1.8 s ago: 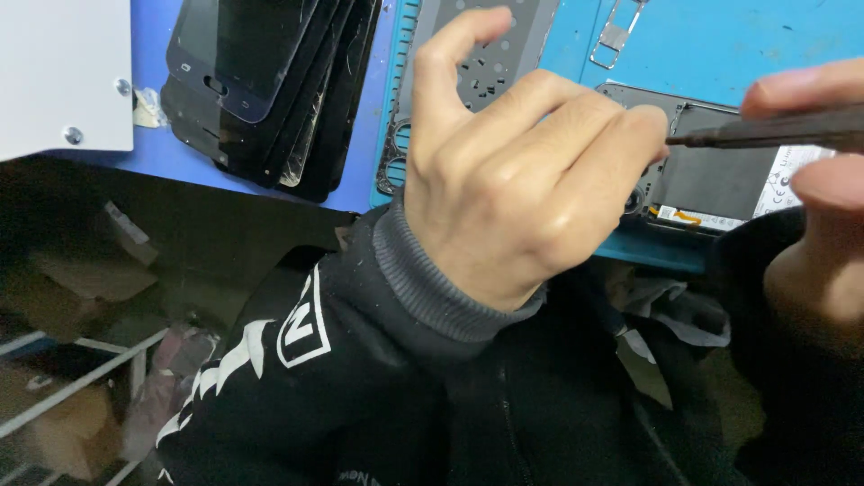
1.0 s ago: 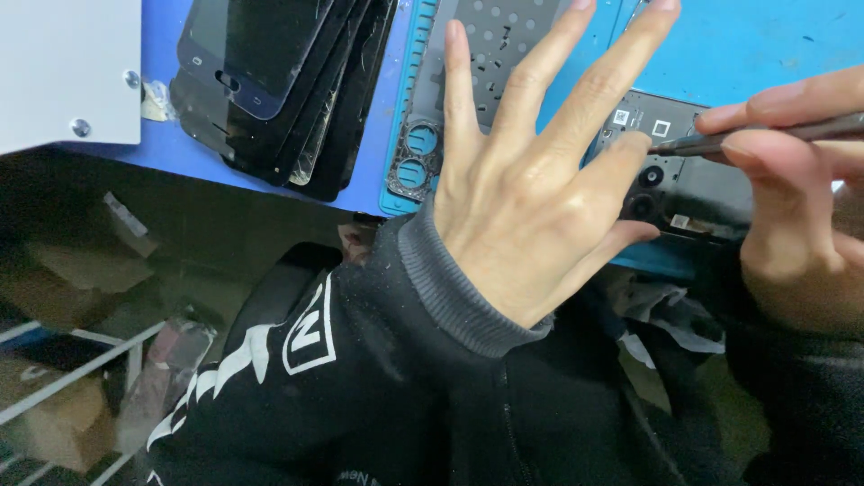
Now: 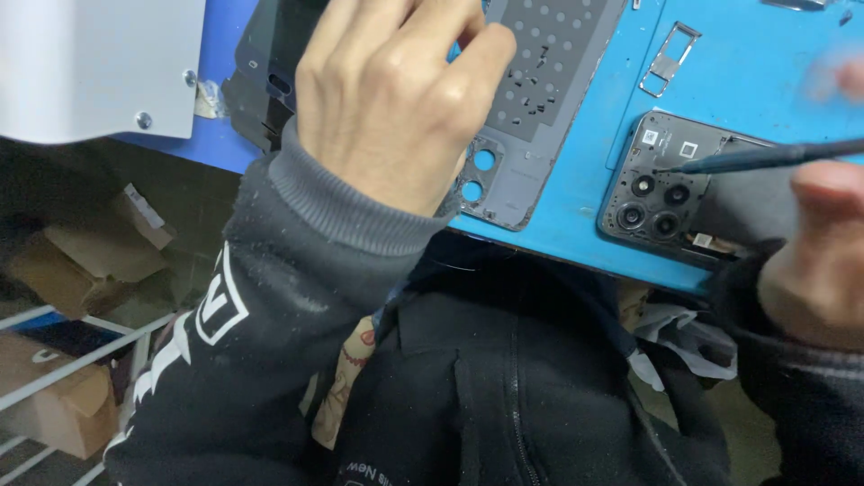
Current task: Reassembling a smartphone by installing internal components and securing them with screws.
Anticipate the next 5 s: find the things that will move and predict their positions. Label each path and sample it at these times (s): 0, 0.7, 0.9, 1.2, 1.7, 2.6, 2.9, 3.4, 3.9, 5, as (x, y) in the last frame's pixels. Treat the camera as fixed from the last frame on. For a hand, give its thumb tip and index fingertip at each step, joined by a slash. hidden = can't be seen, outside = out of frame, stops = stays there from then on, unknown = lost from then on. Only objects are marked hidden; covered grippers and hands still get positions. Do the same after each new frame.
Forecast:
dark precision screwdriver: (777, 138) (774, 134) (775, 157) (781, 157) (766, 138) (776, 163) (775, 169) (770, 152) (761, 155) (738, 166)
left hand: (449, 59)/(472, 55) (444, 57)/(474, 48) (487, 95)/(513, 58) (547, 131)/(543, 111) (525, 138)/(541, 138) (635, 167)/(634, 152) (648, 169)/(641, 152) (650, 157)/(634, 150) (631, 230)/(625, 158) (450, 108)/(483, 96)

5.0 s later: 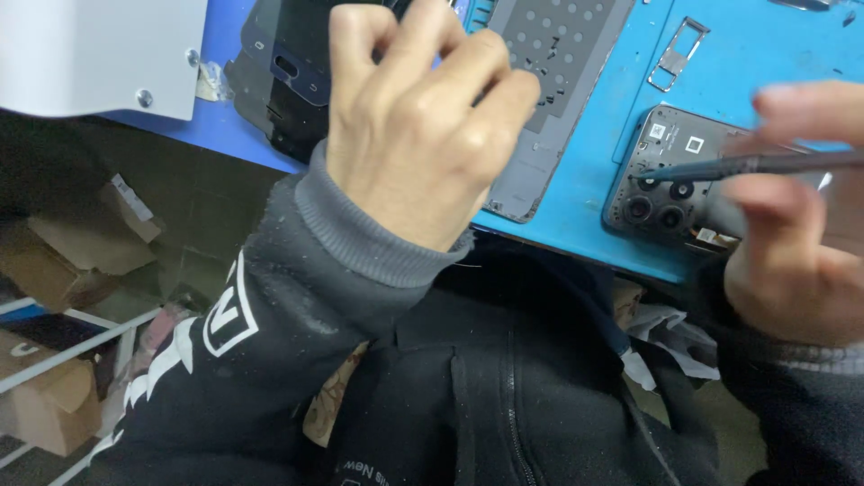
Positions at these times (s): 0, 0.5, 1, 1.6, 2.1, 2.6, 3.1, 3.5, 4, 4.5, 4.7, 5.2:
dark precision screwdriver: (756, 165) (760, 154) (759, 140) (766, 157) (800, 169) (803, 186) (796, 227) (788, 223) (765, 214) (767, 206) (766, 223) (780, 250)
left hand: (462, 102)/(497, 90) (496, 96)/(497, 121) (544, 67)/(538, 58) (550, 74)/(548, 14) (620, 177)/(638, 160) (682, 195)/(666, 180) (655, 203)/(644, 208) (629, 207)/(619, 215) (619, 214)/(635, 173) (594, 206)/(603, 175) (527, 165)/(557, 124) (515, 32)/(539, 8)
right hand: (755, 158)/(763, 105) (724, 152)/(709, 138) (682, 159)/(729, 144) (706, 164)/(735, 163) outside/(815, 192) outside/(825, 219) (741, 225)/(727, 250) (728, 214)/(723, 241) (734, 237)/(760, 181) (777, 224)/(765, 214) (790, 207)/(756, 204) (727, 243)/(759, 230)

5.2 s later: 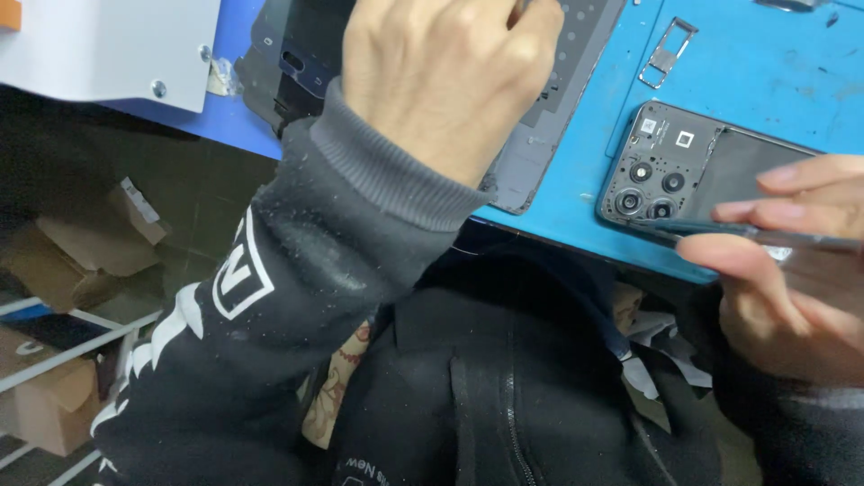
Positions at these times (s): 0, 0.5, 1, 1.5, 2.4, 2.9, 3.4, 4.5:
dark precision screwdriver: (763, 236) (767, 240) (745, 225) (745, 210) (794, 160) (783, 138) (770, 83) (737, 98)
left hand: (506, 27)/(527, 4) (539, 29)/(533, 42) (541, 4)/(550, 41) (506, 25)/outside (592, 137)/(598, 130) (661, 142)/(640, 127) (648, 106)/(641, 96) (509, 78)/outside
right hand: (712, 231)/(742, 217) (744, 247)/(856, 206) (694, 234)/(813, 201) (718, 208)/(717, 210) (780, 172)/(763, 184) outside/(806, 160) (826, 75)/(763, 115) (763, 70)/(737, 76)

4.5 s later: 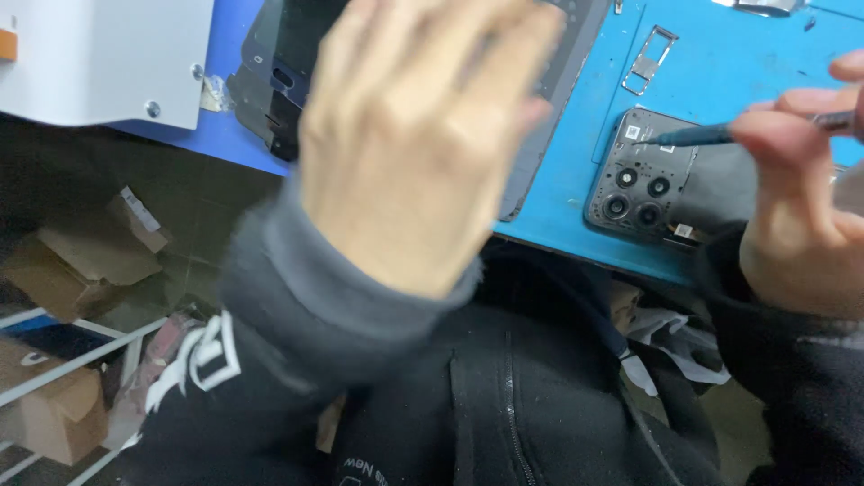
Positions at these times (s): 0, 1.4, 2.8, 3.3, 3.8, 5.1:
dark precision screwdriver: (743, 131) (768, 122) hidden (818, 153) (819, 143) (806, 120)
left hand: (522, 115)/(532, 14) (506, 73)/(498, 90) (649, 120)/(632, 153) (643, 135)/(652, 153) (688, 130)/(693, 155) (661, 186)/(653, 105)
right hand: (768, 107)/(742, 109) (760, 150)/(838, 74) unknown

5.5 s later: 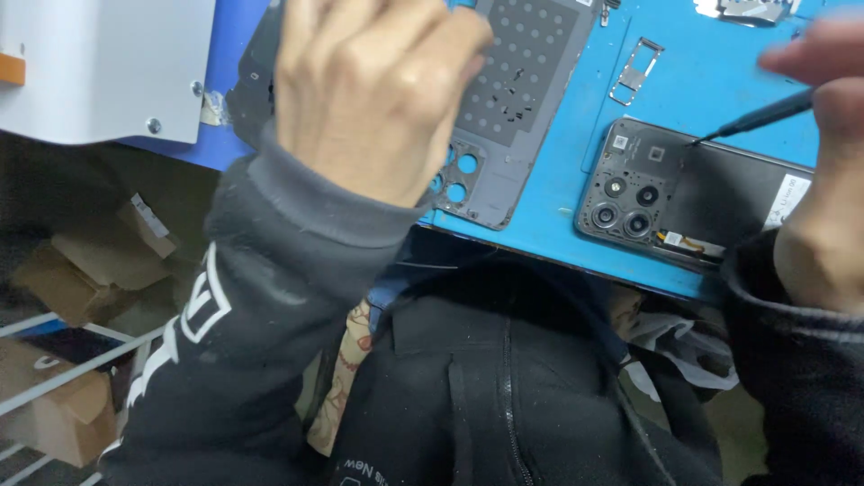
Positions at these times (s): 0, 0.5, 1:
dark precision screwdriver: (783, 109) (777, 124) (797, 88)
left hand: (439, 51)/(471, 19) (495, 55)/(492, 72) (477, 85)/(482, 106)
right hand: (810, 134)/(788, 111) (827, 131)/(787, 142) (843, 99)/(793, 92)

